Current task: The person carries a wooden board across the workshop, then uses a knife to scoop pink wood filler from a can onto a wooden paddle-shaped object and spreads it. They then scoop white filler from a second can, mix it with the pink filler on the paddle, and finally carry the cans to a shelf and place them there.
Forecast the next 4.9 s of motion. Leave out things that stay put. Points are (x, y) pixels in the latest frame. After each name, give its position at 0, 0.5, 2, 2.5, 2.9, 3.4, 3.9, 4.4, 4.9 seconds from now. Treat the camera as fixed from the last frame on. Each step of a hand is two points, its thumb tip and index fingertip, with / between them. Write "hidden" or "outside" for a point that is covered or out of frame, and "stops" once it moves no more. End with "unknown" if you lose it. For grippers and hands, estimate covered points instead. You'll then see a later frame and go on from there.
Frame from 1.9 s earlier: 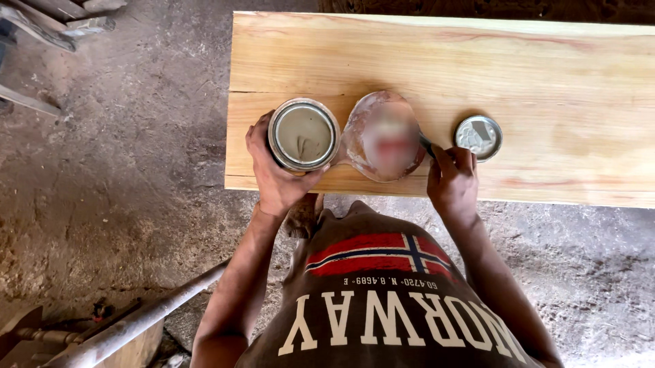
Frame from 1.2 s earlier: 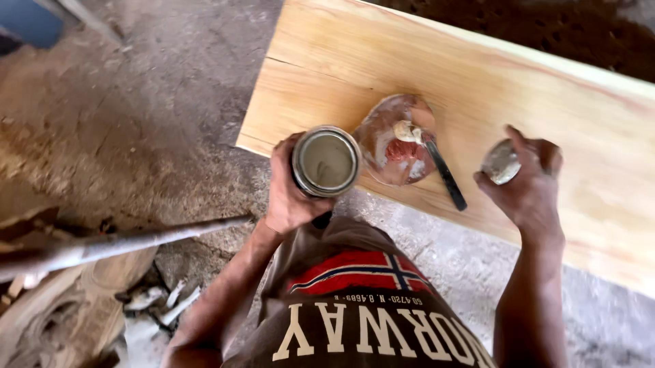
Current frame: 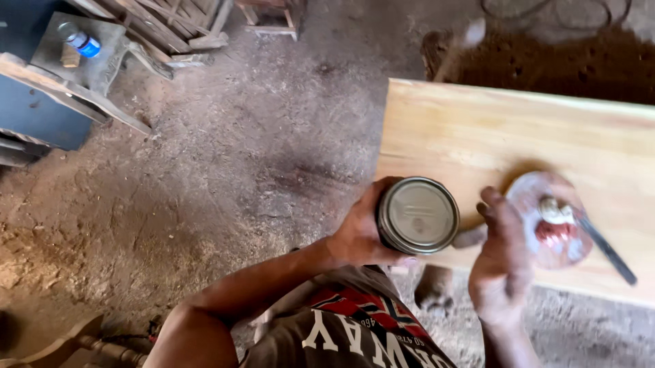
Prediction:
metal can of white filler: (414, 216) (325, 127) (95, 17) (81, 32) outside hidden hidden hidden hidden
round metal can lid: (421, 214) (337, 127) (88, 14) (74, 25) hidden hidden hidden hidden hidden
left hand: (411, 260)/(400, 180) (241, 177)/(192, 56) (102, 30)/(90, 5) (104, 36)/(79, 14) (21, 39)/(31, 33) outside outside outside outside
right hand: (479, 265)/(481, 198) (378, 106)/(346, 96) (124, 7)/outside (128, 31)/(138, 28) outside outside outside outside outside

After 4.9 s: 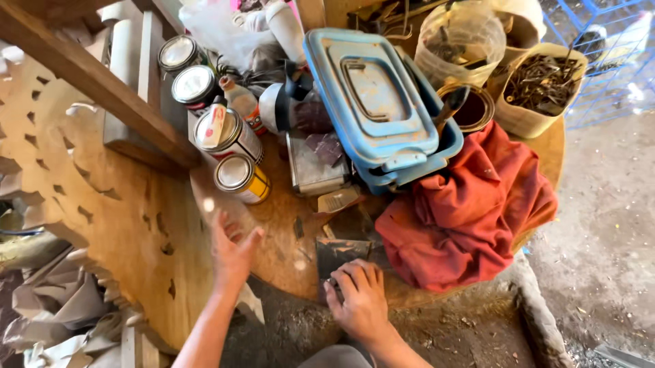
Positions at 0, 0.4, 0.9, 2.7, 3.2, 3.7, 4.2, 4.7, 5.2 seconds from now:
blue plastic toolbox lid: (369, 94) (369, 94) (369, 94) (369, 94) (369, 94) (369, 94) (369, 94) (369, 94) (372, 113)
left hand: (262, 230)/(223, 208) (266, 213)/(247, 191) (244, 197)/(209, 182) (194, 347)/(188, 353) outside outside outside (178, 322)/(171, 312) (235, 249)/(235, 234)
right hand: (329, 283)/(335, 272) (329, 280)/(334, 271) (346, 273)/(348, 268) unknown

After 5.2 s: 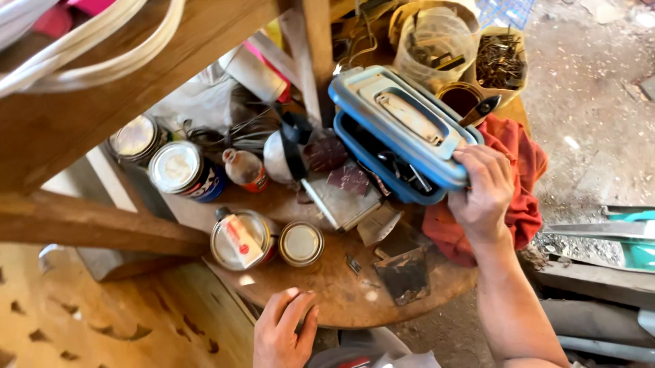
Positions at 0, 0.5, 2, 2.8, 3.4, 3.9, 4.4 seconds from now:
blue plastic toolbox lid: (403, 123) (537, 76) (430, 132) (409, 129) (421, 126) (421, 126) hidden
small white plastic bag: (280, 157) (280, 157) (289, 107) (290, 135) (290, 135) (290, 135) hidden
left hand: (314, 310)/(309, 296) (317, 298)/(312, 283) (283, 89)/(283, 82) (313, 222)/(311, 203) outside outside outside
right hand: (452, 166)/(464, 154) (604, 157)/(591, 150) (466, 183)/(469, 180) (408, 237)/(439, 204) (304, 356)/(316, 345) (456, 204)/(481, 181) outside

